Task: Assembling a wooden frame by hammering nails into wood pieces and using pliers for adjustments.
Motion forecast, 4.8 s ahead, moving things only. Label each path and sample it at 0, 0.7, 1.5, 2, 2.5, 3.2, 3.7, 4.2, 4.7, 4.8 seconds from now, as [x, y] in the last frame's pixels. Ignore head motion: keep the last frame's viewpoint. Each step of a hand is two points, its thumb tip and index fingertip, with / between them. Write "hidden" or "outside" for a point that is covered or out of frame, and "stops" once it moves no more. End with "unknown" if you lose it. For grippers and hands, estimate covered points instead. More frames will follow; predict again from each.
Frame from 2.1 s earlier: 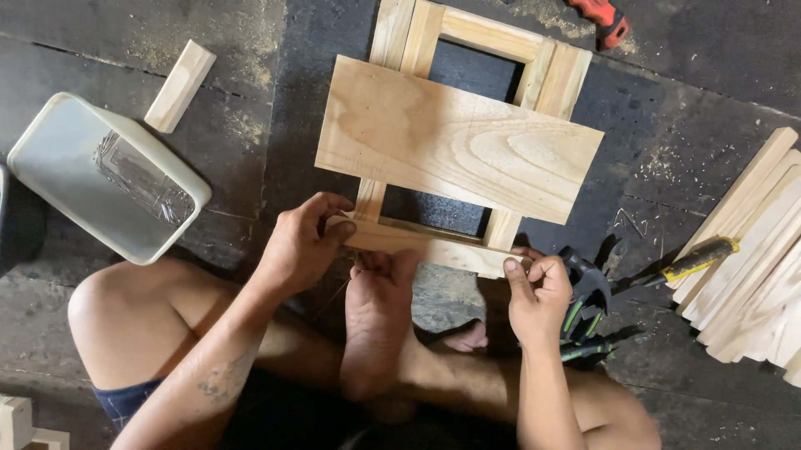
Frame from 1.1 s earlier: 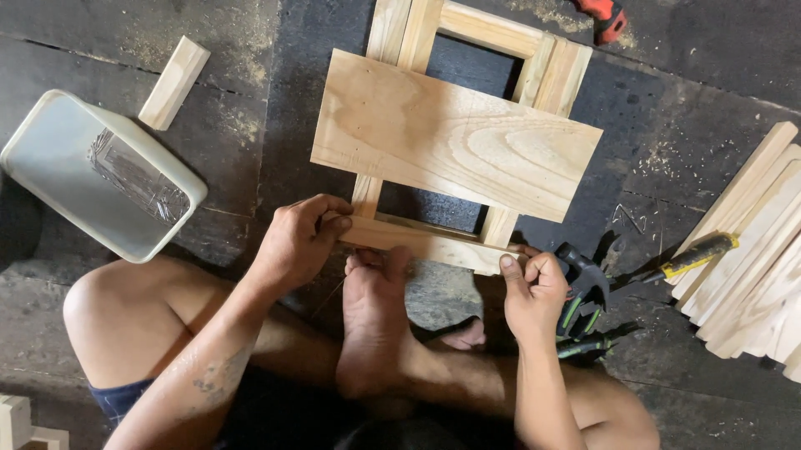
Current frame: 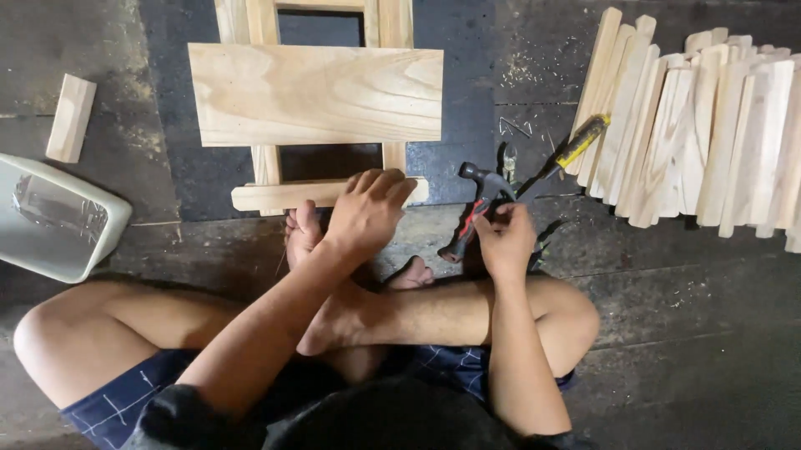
narrow wooden slat with rounded ends: [328, 194] [326, 194] [334, 188] [336, 194] [317, 233] [313, 219] stops
claw hammer with red and black handle: [476, 210] [470, 183] [470, 183] [470, 183] [470, 183] [479, 197] [471, 202] [477, 202] [476, 211] [472, 209]
left hand: [404, 209]/[412, 184] [247, 207]/[231, 187] [259, 197]/[246, 183] [266, 200]/[255, 183] [236, 230]/[210, 200] outside outside [218, 217]/[228, 197] [385, 198]/[392, 192] [387, 199]/[392, 192]
right hand: [474, 218]/[498, 215] [394, 192]/[425, 171] [409, 185]/[440, 188] [412, 190]/[442, 193] [441, 216]/[466, 211] [446, 233]/[476, 222] [450, 241]/[456, 227] [449, 246]/[468, 240] stops

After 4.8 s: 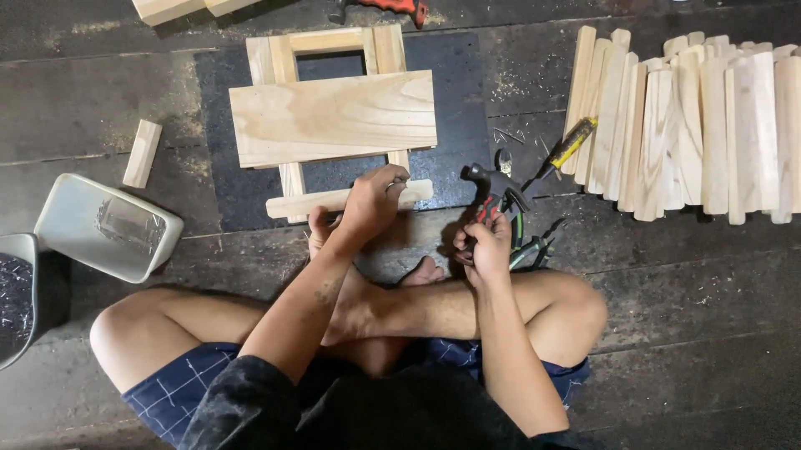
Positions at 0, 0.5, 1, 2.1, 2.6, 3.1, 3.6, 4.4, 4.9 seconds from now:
claw hammer with red and black handle: [488, 202] [489, 203] [446, 207] [478, 213] [461, 204] [464, 207] [491, 225] [453, 216] [446, 192]
left hand: [405, 186]/[409, 178] [408, 181]/[410, 175] [402, 180]/[402, 168] [407, 203]/[402, 171] [413, 208]/[402, 179] [412, 205]/[402, 178] [412, 203]/[400, 178] [412, 218]/[400, 188] [405, 202]/[391, 174]
right hand: [466, 226]/[484, 217] [463, 222]/[478, 214] [423, 230]/[430, 194] [447, 244]/[464, 207] [430, 232]/[438, 192] [430, 230]/[436, 200] [445, 236]/[453, 242] [440, 245]/[440, 215] [437, 241]/[431, 200]

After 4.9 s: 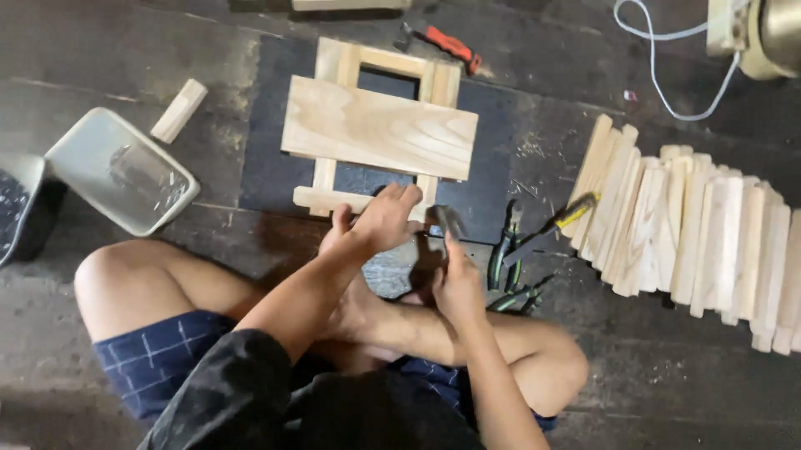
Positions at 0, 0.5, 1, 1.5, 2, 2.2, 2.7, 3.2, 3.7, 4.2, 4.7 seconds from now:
narrow wooden slat with rounded ends: [367, 205] [355, 217] [371, 212] [363, 203] [331, 229] stops
claw hammer with red and black handle: [448, 230] [456, 244] [452, 242] [459, 243] [458, 250] [454, 251] [451, 246] [458, 245] [457, 242] [363, 231] [342, 223]
left hand: [420, 229]/[416, 201] [411, 236]/[421, 209] [319, 219]/[326, 207] [327, 219]/[329, 196] [53, 198]/[43, 176] [38, 255]/[28, 243] outside [320, 193]/[318, 195] [327, 195]/[325, 193] [325, 205]/[324, 203] [322, 205]/[326, 204]
right hand: [443, 272]/[449, 233] [450, 276]/[456, 244] [444, 272]/[452, 245] [449, 271]/[460, 245] [447, 279]/[462, 249] [445, 281]/[457, 251] [439, 275]/[453, 247] [445, 268]/[463, 236] [442, 266]/[460, 235] [356, 251]/[360, 223] [342, 245]/[340, 223]

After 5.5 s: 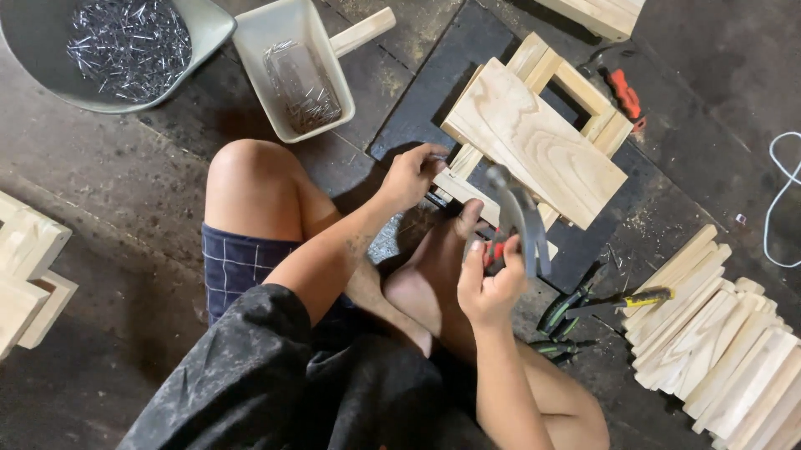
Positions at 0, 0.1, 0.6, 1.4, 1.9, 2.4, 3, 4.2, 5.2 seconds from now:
narrow wooden slat with rounded ends: [486, 209] [499, 220] [496, 210] stops
claw hammer with red and black handle: [509, 233] [472, 209] [492, 231] [474, 205] [462, 205] [467, 208] [464, 212] [476, 215] [482, 218]
left hand: [439, 165]/[445, 153] [441, 168]/[448, 156] [439, 160]/[446, 150] [437, 166]/[442, 156] [436, 167]/[437, 149] [156, 64]/[148, 42] [140, 75]/[134, 66] [348, 112]/[354, 103] [451, 174]/[460, 170]
right hand: [480, 241]/[515, 232] [459, 229]/[471, 217] [468, 234]/[470, 249] [466, 226]/[471, 211] [454, 230]/[458, 210] [455, 230]/[465, 220] [454, 237]/[464, 219] [459, 232]/[472, 218] [465, 233]/[475, 224]

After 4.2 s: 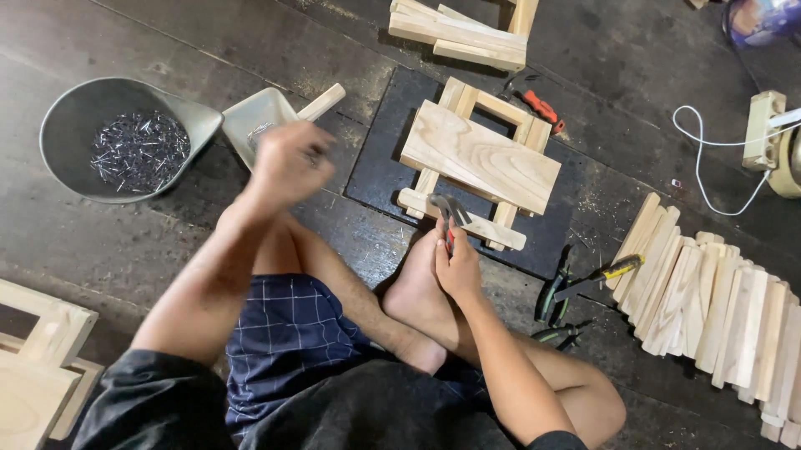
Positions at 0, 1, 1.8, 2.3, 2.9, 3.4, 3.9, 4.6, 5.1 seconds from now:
claw hammer with red and black handle: [449, 225] [454, 225] [451, 225] [451, 223] [444, 222] [442, 218] [474, 222] [442, 226] [464, 242]
left hand: [324, 159]/[326, 151] [419, 195]/[425, 189] [416, 196]/[420, 198] [416, 204]/[414, 192] [410, 208]/[412, 193] [402, 188]/[405, 179] [400, 190]/[401, 181] [402, 190]/[402, 182] [398, 193]/[397, 187]
right hand: [439, 242]/[447, 228] [444, 241]/[450, 231] [441, 241]/[449, 229] [438, 244]/[448, 225] [437, 245]/[443, 223] [433, 238]/[442, 222] [455, 237]/[479, 216] [433, 243]/[441, 232] [443, 251]/[445, 261]

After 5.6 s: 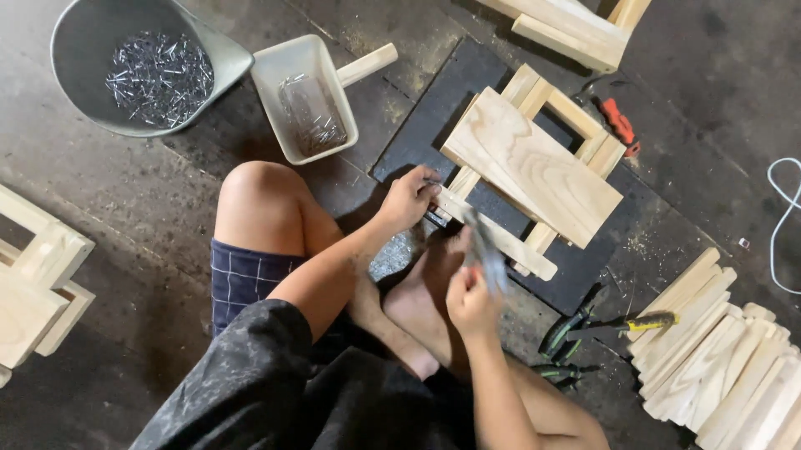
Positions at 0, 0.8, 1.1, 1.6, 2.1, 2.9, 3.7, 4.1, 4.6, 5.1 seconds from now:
claw hammer with red and black handle: [482, 255] [516, 315] [510, 338] [533, 361] [541, 376] [541, 368] [544, 369] [544, 360] [540, 357] [537, 358]
left hand: [438, 190]/[439, 183] [407, 153]/[408, 122] [186, 99]/[180, 96] [175, 49]/[169, 46] [528, 246]/[551, 243] [535, 260]/[546, 252] [165, 105]/[173, 94] [154, 80]/[164, 83] [429, 146]/[440, 135] [465, 154]/[467, 148]
right hand: [462, 267]/[462, 279] [495, 334]/[519, 319] [486, 357]/[511, 342] [504, 370]/[534, 360] [513, 383]/[540, 373] [516, 375]/[545, 365] [510, 377]/[539, 370] [510, 369]/[544, 359] stops

